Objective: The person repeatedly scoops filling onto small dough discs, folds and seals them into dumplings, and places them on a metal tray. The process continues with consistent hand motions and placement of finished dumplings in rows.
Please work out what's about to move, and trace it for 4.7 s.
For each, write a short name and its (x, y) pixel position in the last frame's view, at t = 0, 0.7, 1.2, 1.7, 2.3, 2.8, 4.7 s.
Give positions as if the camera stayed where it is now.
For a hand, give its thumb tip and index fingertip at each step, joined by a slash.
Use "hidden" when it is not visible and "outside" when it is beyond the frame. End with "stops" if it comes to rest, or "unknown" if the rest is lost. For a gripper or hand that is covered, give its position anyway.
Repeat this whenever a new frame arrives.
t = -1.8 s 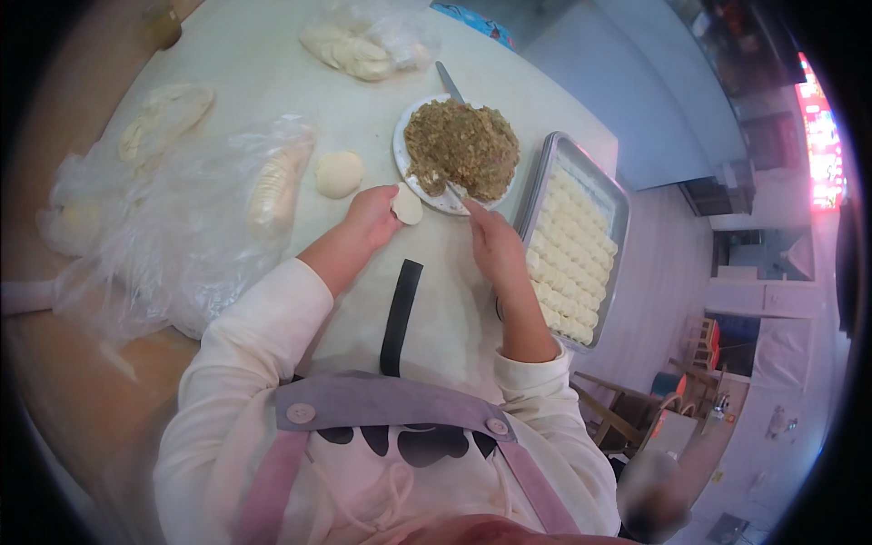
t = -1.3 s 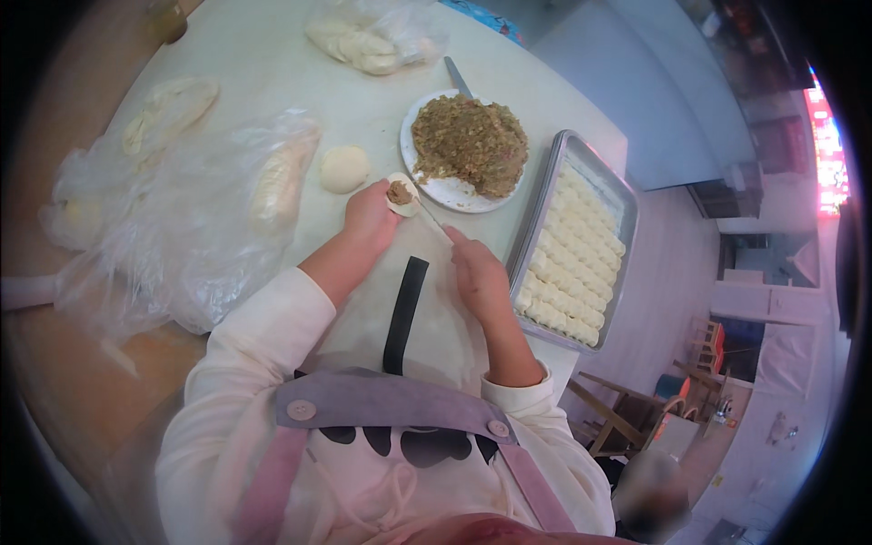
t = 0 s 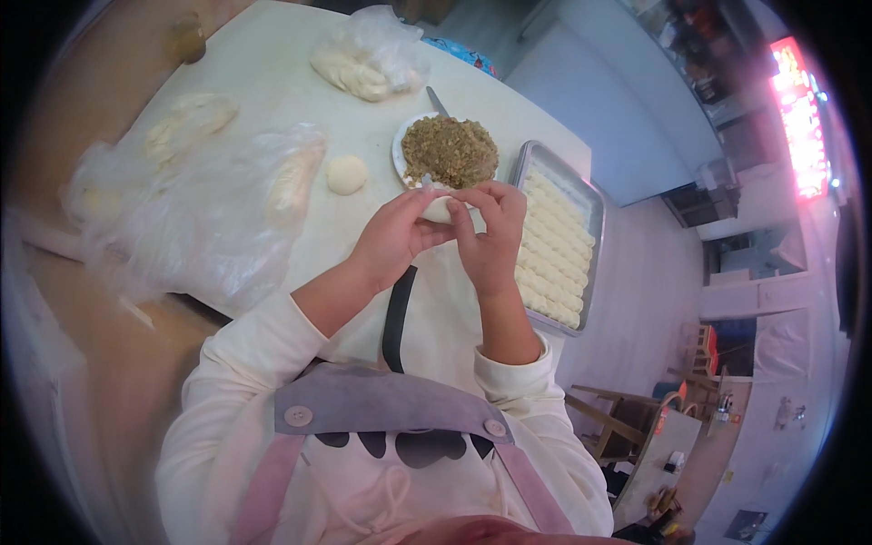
dough wrapper dumpling: (439, 208) (474, 281) (482, 327) (469, 333) (457, 283) (457, 257) (487, 322)
left hand: (426, 194)/(449, 193) (499, 302)/(511, 280) (473, 294)/(520, 286) (470, 306)/(507, 305) (456, 305)/(482, 254) (436, 247)/(428, 251) (491, 359)/(504, 317)
right hand: (453, 207)/(457, 198) (491, 285)/(499, 257) (512, 351)/(497, 280) (504, 300)/(437, 260) (492, 267)/(448, 238) (495, 239)/(463, 234) (505, 327)/(514, 319)

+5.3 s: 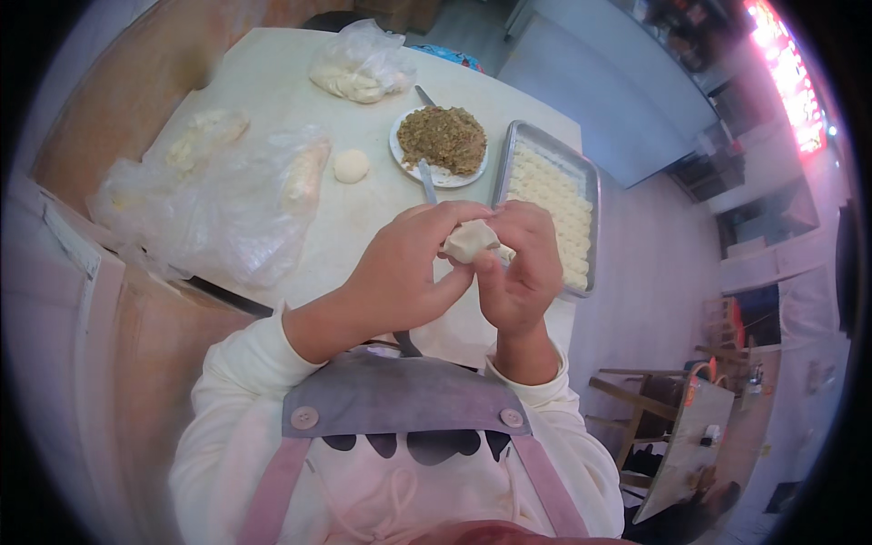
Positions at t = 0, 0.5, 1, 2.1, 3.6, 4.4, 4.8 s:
flat metal filling spatula: (428, 184) (428, 184) (428, 184) (428, 184) (415, 186) (433, 167) (430, 171)
dough wrapper dumpling: (471, 241) (484, 231) (583, 193) hidden hidden hidden hidden
dough wrapper dumpling: (352, 165) (352, 165) (352, 165) (357, 161) (400, 181) stops
left hand: (466, 261)/(482, 212) (417, 259)/(412, 238) (369, 272)/(364, 273) (364, 179)/(358, 172) (388, 172)/(400, 170) (378, 169)/(392, 173) (388, 167)/(399, 168)
right hand: (472, 242)/(483, 227) (498, 224)/(491, 227) (587, 186)/(588, 192) (489, 202)/(489, 195) (437, 220)/(428, 205) (451, 192)/(446, 178) (447, 196)/(441, 186)

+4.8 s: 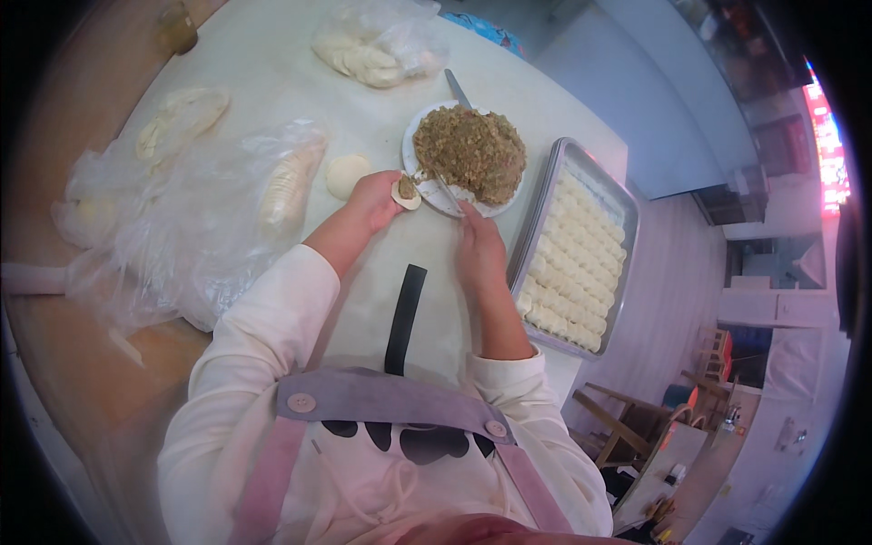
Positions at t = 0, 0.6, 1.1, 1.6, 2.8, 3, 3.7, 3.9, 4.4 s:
flat metal filling spatula: (450, 196) (431, 202) hidden hidden hidden hidden (439, 207) stops
dough wrapper dumpling: (406, 192) (394, 190) (438, 223) (476, 338) (475, 423) (480, 424) (471, 415) (446, 398) (437, 389)
left hand: (398, 172)/(412, 173) (382, 174)/(396, 175) (419, 195)/(446, 193) (476, 316)/(491, 282) (497, 405)/(516, 378) (485, 390)/(508, 370) (455, 364)/(506, 330) (421, 339)/(480, 308) (405, 312)/(476, 280)
right hand: (465, 225)/(460, 209) (447, 243)/(444, 220) (443, 253)/(445, 244) (496, 317)/(505, 306) (493, 374)/(492, 331) (494, 368)/(487, 328) (494, 392)/(482, 335) (464, 394)/(466, 342) (476, 413)/(471, 373)

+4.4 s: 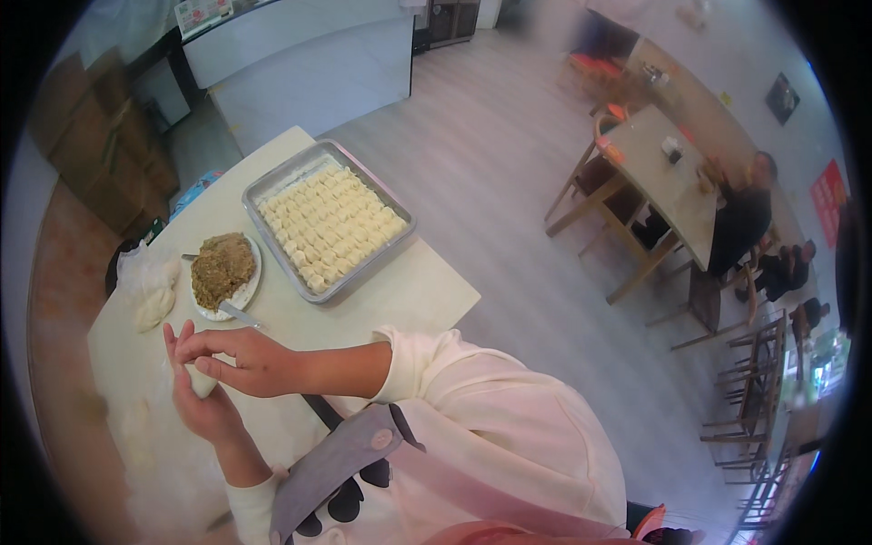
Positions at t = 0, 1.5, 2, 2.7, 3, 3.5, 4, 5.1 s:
dough wrapper dumpling: (204, 377) (223, 392) (214, 389) (253, 333) (232, 338) (225, 357) (226, 353) (338, 176)
left hand: (176, 367)/(189, 329) (208, 376)/(208, 332) (189, 399)/(197, 338) (245, 348)/(244, 351) (211, 343)/(225, 348) (206, 364)/(240, 383) (224, 366)/(229, 339) (282, 375)/(279, 379)
right hand: (202, 367)/(184, 357) (209, 377)/(214, 383) (209, 406)/(204, 391) (255, 304)/(242, 316) (241, 318)/(230, 328) (227, 348)/(239, 346) (231, 353)/(240, 340) (331, 176)/(338, 179)

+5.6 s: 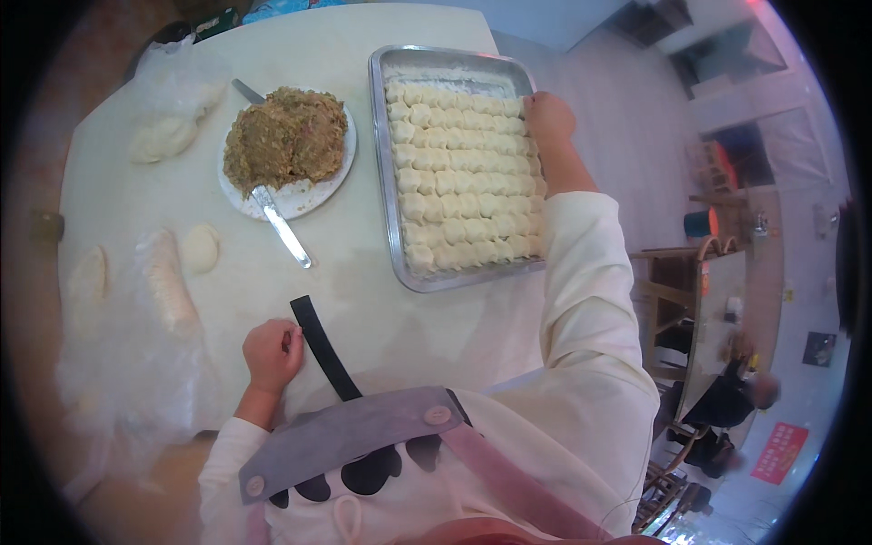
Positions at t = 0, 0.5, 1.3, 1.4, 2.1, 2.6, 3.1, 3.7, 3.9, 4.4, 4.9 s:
flat metal filling spatula: (282, 228) (282, 228) (271, 209) (271, 196) (271, 202) (266, 223) (275, 212) hidden hidden hidden hidden
dough wrapper dumpling: (200, 247) (200, 247) (202, 239) (202, 239) (256, 240) (262, 216) (232, 226) (207, 291) (198, 357) outside hidden
left hand: (297, 330)/(293, 333) (260, 299)/(255, 298) (223, 244)/(217, 241) (217, 244)/(211, 242) (241, 229)/(252, 218) (244, 206)/(258, 194) (212, 216)/(233, 199) (200, 258)/(223, 232) (191, 320)/(209, 286) (288, 519)/(275, 488) outside/(314, 517)
right hand: (526, 101)/(533, 105) (525, 97)/(529, 95) (317, 227)/(300, 200) (313, 214)/(297, 192) (317, 201)/(296, 192) (316, 234)/(296, 219) (312, 228)/(303, 210) (248, 285)/(233, 288) (224, 309)/(206, 308) (284, 497)/(257, 515) (306, 533)/(250, 509)

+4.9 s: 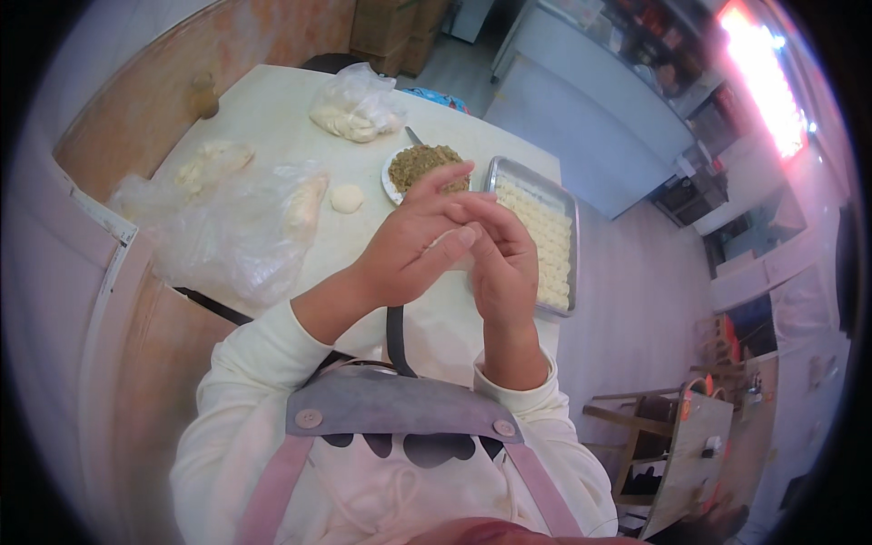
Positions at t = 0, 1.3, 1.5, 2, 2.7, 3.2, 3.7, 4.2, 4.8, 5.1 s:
dough wrapper dumpling: hidden (443, 257) (439, 245) (447, 234) (449, 234) (461, 246) (447, 248) (485, 229) (502, 182) (505, 180)
left hand: (464, 236)/(485, 226) (431, 226)/(471, 214) (421, 227)/(469, 224) (438, 234)/(429, 231) (429, 223)/(433, 260) (457, 258)/(463, 254) (450, 266)/(454, 225) (378, 279)/(372, 275) (371, 291)/(368, 289) (376, 286)/(372, 284)
right hand: (477, 231)/(469, 201) (451, 228)/(412, 212) (444, 229)/(412, 212) (475, 216)/(455, 209) (457, 239)/(455, 245) (474, 254)/(466, 250) (453, 243)/(453, 232) (496, 222)/(492, 231) (505, 174)/(508, 181) (508, 173)/(509, 179)

